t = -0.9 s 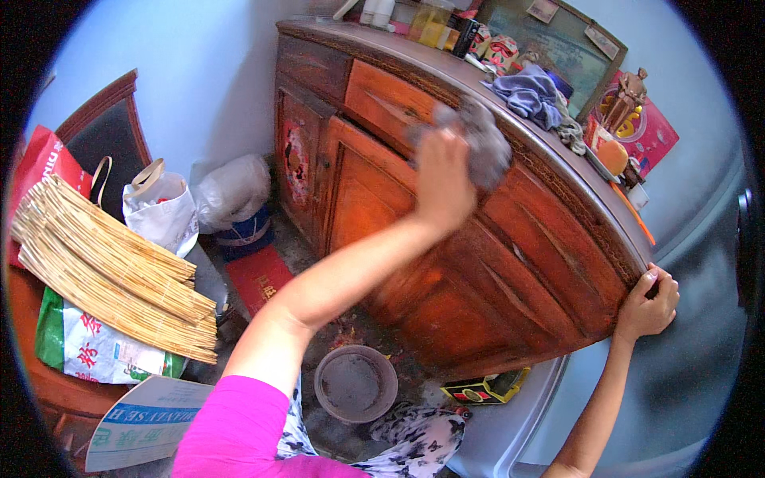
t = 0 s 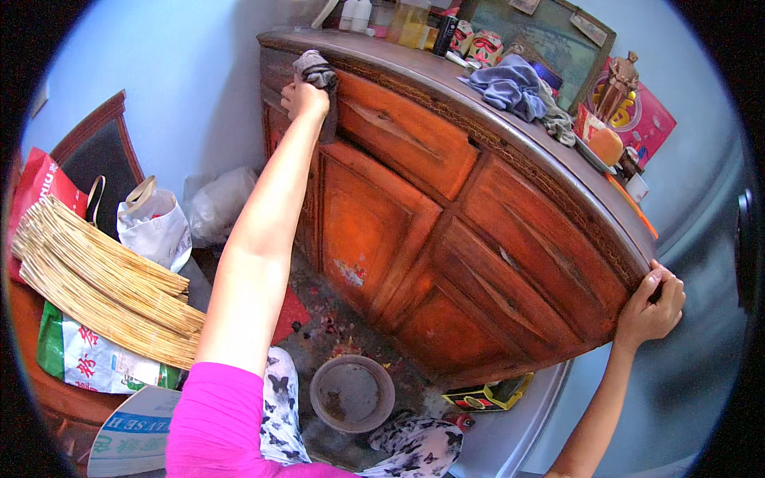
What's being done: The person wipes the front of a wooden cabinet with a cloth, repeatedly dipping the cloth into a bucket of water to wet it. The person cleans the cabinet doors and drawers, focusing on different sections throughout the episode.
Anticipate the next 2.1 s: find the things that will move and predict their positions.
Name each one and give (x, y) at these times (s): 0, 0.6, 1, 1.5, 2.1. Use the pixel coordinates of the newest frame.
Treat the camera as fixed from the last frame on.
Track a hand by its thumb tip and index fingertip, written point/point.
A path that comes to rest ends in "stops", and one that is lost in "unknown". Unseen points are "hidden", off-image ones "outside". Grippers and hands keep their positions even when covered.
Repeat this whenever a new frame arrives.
gray cleaning cloth: (317, 79) (455, 180) (345, 84) (403, 120) (434, 116)
left hand: (322, 88)/(303, 75) (442, 203)/(438, 172) (351, 95)/(327, 85) (387, 132)/(380, 102) (432, 148)/(418, 117)

